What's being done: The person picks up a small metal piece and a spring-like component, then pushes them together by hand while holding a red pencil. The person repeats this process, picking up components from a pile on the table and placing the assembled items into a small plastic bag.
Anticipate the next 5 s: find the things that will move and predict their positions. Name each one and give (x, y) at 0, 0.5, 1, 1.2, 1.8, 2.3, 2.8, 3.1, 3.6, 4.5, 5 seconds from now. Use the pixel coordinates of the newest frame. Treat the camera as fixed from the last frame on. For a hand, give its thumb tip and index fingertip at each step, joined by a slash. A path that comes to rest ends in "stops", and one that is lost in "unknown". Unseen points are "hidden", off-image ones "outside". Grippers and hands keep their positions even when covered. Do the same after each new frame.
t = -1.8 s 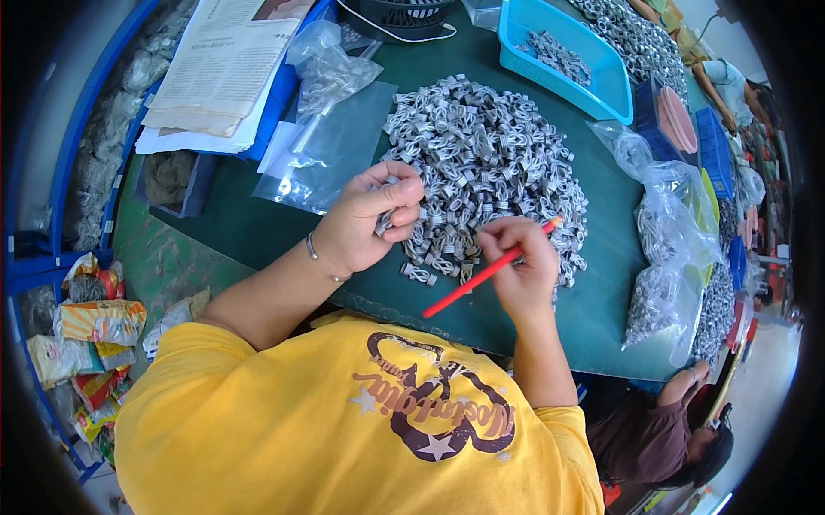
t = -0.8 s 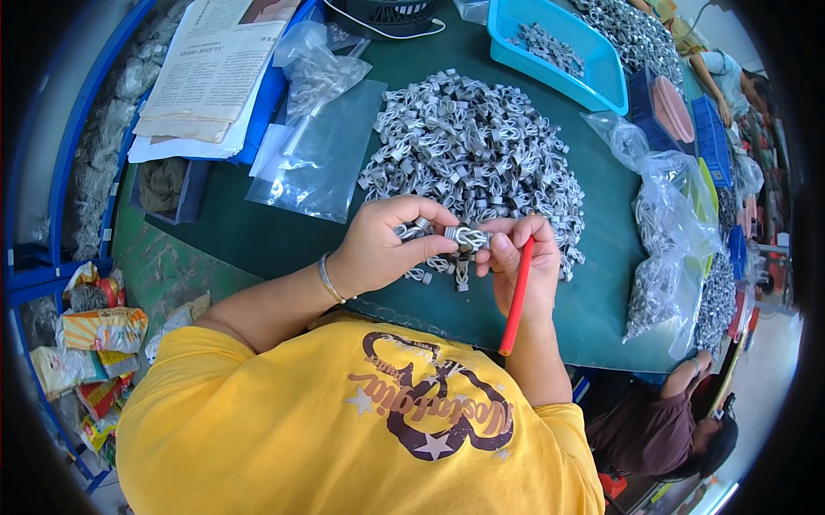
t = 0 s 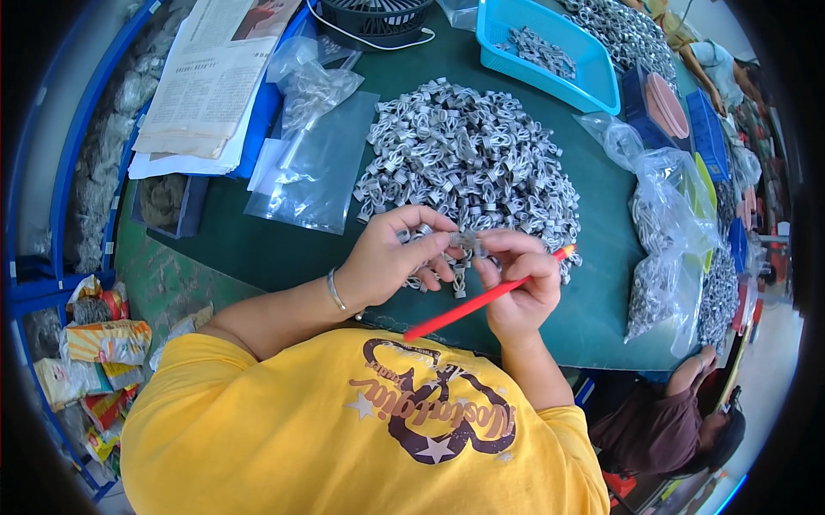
red pencil: (490, 296) (465, 258) (492, 280) (503, 282) (494, 291) (474, 242) (476, 242) (493, 276) (489, 278) (449, 235) (496, 284)
bunch of small metal pieces: (418, 242) hidden hidden hidden hidden hidden hidden hidden (402, 235) (386, 230) (412, 237)
small openwork metal piece: hidden hidden hidden hidden hidden hidden (458, 199) (457, 223) (456, 233) hidden hidden
left hand: (447, 239)/(456, 231) (421, 214)/(420, 203) (450, 252)/(447, 218) (445, 248)/(441, 224) (436, 250)/(443, 231) (414, 234)/(425, 227) (408, 225)/(418, 205) (424, 233)/(426, 206) (438, 247)/(438, 225) (407, 207)/(405, 205) (445, 244)/(446, 232)
right hand: (477, 265)/(511, 269) (471, 242)/(474, 235) (490, 222)/(508, 232) (489, 227)/(507, 234) (477, 257)/(520, 261) (472, 210)/(490, 220) (463, 209)/(487, 215) (467, 236)/(499, 239) (472, 243)/(501, 239) (452, 220)/(465, 219) (483, 242)/(511, 244)

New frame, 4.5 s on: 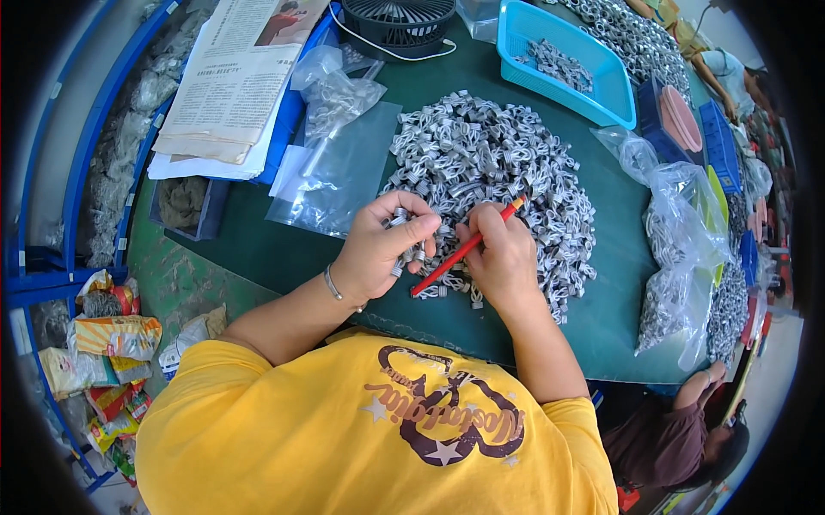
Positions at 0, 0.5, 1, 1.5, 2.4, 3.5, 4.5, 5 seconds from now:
red pencil: (468, 247) (513, 296) (522, 303) (511, 296) (480, 238) (509, 289) (565, 408) (574, 431)
bunch of small metal pieces: (407, 241) (433, 248) (432, 253) (432, 256) (402, 240) (424, 252) hidden hidden
left hand: (429, 219)/(427, 217) (465, 256)/(465, 244) (464, 269)/(464, 245) (464, 276)/(468, 252) (424, 225)/(420, 224) (461, 264)/(462, 243) (480, 251)/(478, 234) (410, 288)/(416, 280)
right hand: (471, 232)/(484, 232) (501, 254)/(529, 257) (505, 251)/(521, 250) (493, 268)/(529, 263) (476, 221)/(479, 220) (491, 261)/(527, 256) (653, 329)/(655, 316) (569, 423)/(569, 424)

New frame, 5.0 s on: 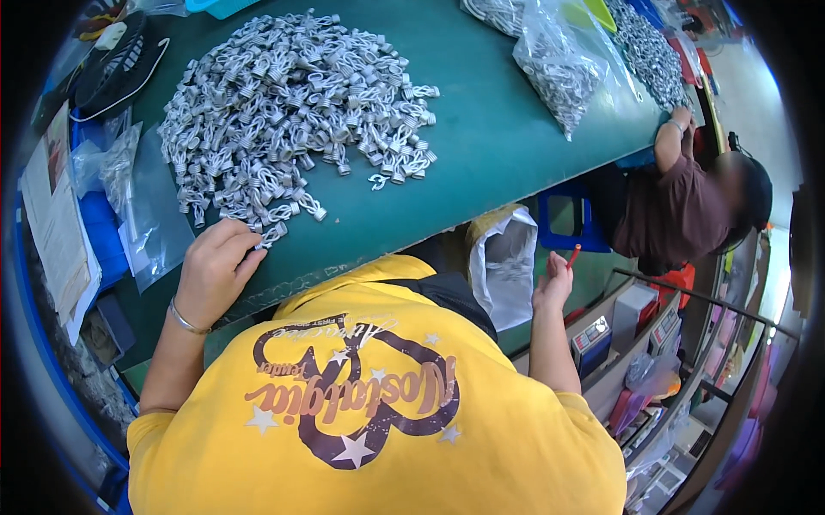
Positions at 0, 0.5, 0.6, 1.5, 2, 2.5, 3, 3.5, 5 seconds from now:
red pencil: (574, 256) (398, 217) (347, 226) (340, 221) (319, 225) (357, 230) (401, 200) (358, 214) (330, 205)
bunch of small metal pieces: hidden hidden hidden hidden hidden (215, 204) (263, 219) (248, 227) (242, 218)
small openwork metal piece: (271, 237) (271, 237) (283, 257) (250, 214) (241, 196) hidden hidden hidden hidden
left hand: (258, 251)/(252, 242) (300, 271)/(284, 245) (303, 266)/(291, 247) (272, 222)/(258, 198) (259, 194)/(272, 180) (232, 183)/(235, 184) (300, 224)/(288, 195) (283, 217)/(272, 193) (271, 210)/(260, 186)
right hand: (562, 252)/(563, 253) (381, 174)/(391, 169) (325, 192)/(330, 184) (307, 195)/(325, 176) (293, 206)/(322, 191) (336, 223)/(344, 195) (330, 177)/(356, 163) (320, 196)/(351, 169) (294, 178)/(316, 165)

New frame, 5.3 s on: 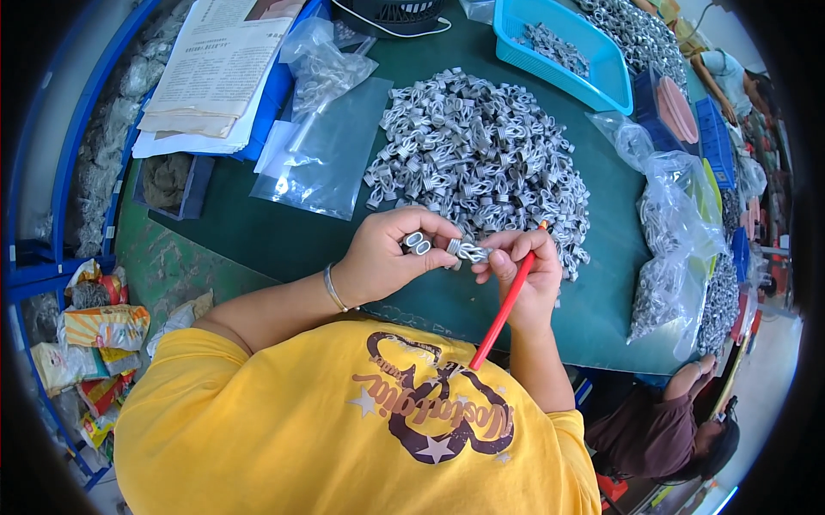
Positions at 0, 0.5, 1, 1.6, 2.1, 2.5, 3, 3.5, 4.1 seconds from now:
red pencil: (509, 300) (502, 302) (476, 277) (479, 281) (503, 304) (497, 299) (485, 316) (463, 266) (498, 298)
bunch of small metal pieces: (415, 242) (418, 237) (397, 209) (407, 225) (414, 242) (411, 240) (412, 244) (387, 218) (407, 244)
small openwork metal piece: hidden hidden hidden (467, 238) (465, 252) (474, 248) (453, 252) hidden hidden
left hand: (448, 260)/(453, 236) (450, 251)/(456, 236) (428, 211)/(417, 206) (445, 242)/(446, 221) (451, 262)/(455, 240) (454, 258)/(456, 237) (439, 228)/(459, 233) (423, 219)/(424, 214) (442, 261)/(443, 238)
right hand: (492, 254)/(515, 254) (482, 270)/(523, 276) (475, 258)/(487, 255) (478, 253)/(499, 258) (494, 253)/(512, 256) (484, 268)/(521, 270) (470, 272)/(511, 284) (460, 245)/(477, 247) (484, 246)/(507, 250)

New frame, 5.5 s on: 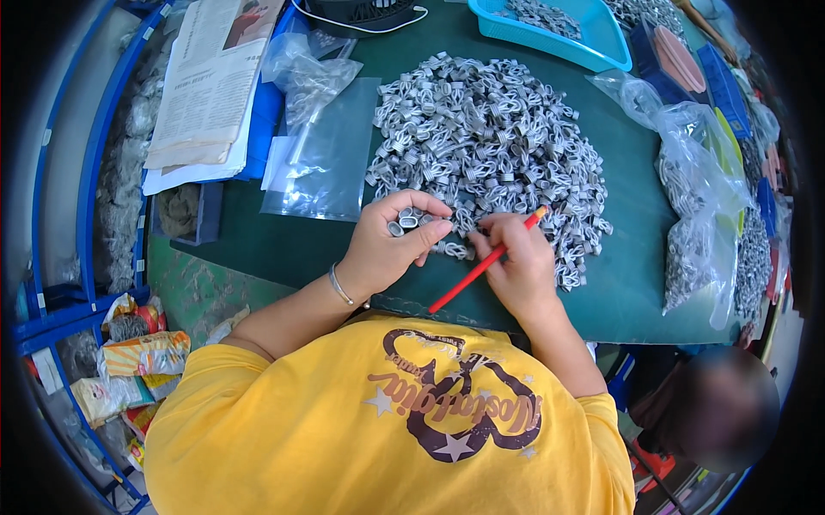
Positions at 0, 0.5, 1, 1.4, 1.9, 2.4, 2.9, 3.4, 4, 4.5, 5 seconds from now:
red pencil: (489, 261) (513, 292) (512, 295) (508, 298) (483, 281) (515, 286) (515, 272) (500, 266) (522, 282) (505, 299) (500, 234)
bunch of small metal pieces: (409, 221) (417, 235) (434, 250) (427, 241) (395, 220) (426, 244) (420, 229) (405, 221) (428, 235) (433, 236) (415, 227)
small openwork metal piece: hidden hidden hidden hidden (450, 251) (475, 247) hidden hidden hidden hidden hidden
left hand: (447, 225)/(446, 217) (454, 249)/(458, 221) (471, 267)/(473, 241) (462, 239)/(471, 226) (424, 215)/(421, 210) (459, 262)/(459, 238) (457, 235)/(450, 225) (442, 231)/(436, 211) (466, 247)/(463, 221) (466, 228)/(474, 217) (446, 215)/(443, 212)
right hand: (486, 238)/(494, 234) (491, 252)/(525, 254) (492, 256)/(521, 251) (487, 272)/(525, 274) (474, 267)/(487, 255) (491, 256)/(521, 267) (507, 233)/(524, 243) (488, 233)/(508, 232) (495, 234)/(514, 224) (483, 260)/(521, 261) (512, 215)/(507, 210)

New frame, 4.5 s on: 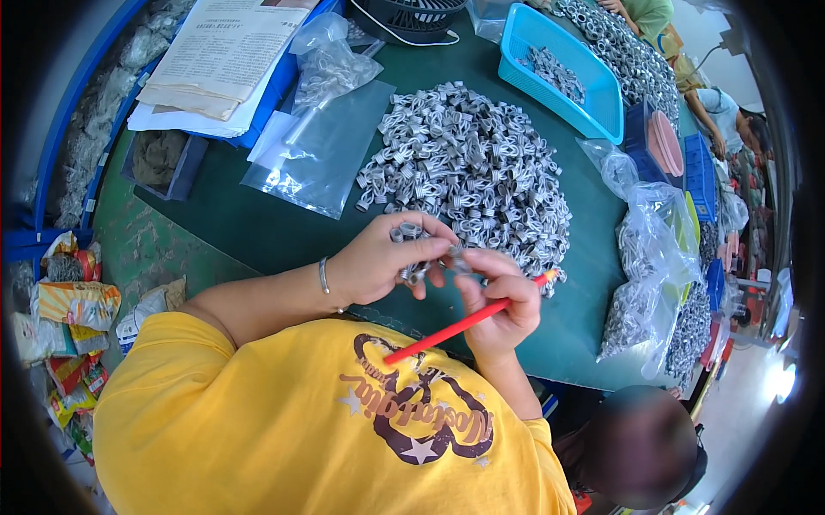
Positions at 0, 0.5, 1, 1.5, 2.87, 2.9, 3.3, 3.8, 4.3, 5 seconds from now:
red pencil: (470, 321) (469, 261) (481, 266) (491, 303) (471, 323) (474, 325) (491, 239) (494, 304) (490, 310) (444, 286)
bunch of small metal pieces: (411, 250) (396, 237) (413, 245) (415, 256) (417, 268) (416, 268) (403, 249) (410, 243) stops
small openwork metal piece: hidden hidden (464, 245) (458, 265) hidden hidden hidden hidden hidden hidden
left hand: (445, 250)/(453, 240) (428, 233)/(425, 229) (439, 261)/(448, 237) (441, 270)/(447, 251) (444, 247)/(455, 247) (442, 248)/(453, 249) (439, 254)/(439, 247) (446, 265)/(450, 243) (447, 268)/(452, 248) (421, 199)/(456, 222)
right hand: (456, 281)/(491, 289) (482, 246)/(481, 241) (489, 252)/(496, 251) (481, 255)/(502, 257) (464, 281)/(499, 292) (471, 274)/(502, 289) (491, 221)/(505, 224) (480, 261)/(509, 269) (471, 268)/(497, 266) (410, 274)/(436, 255)

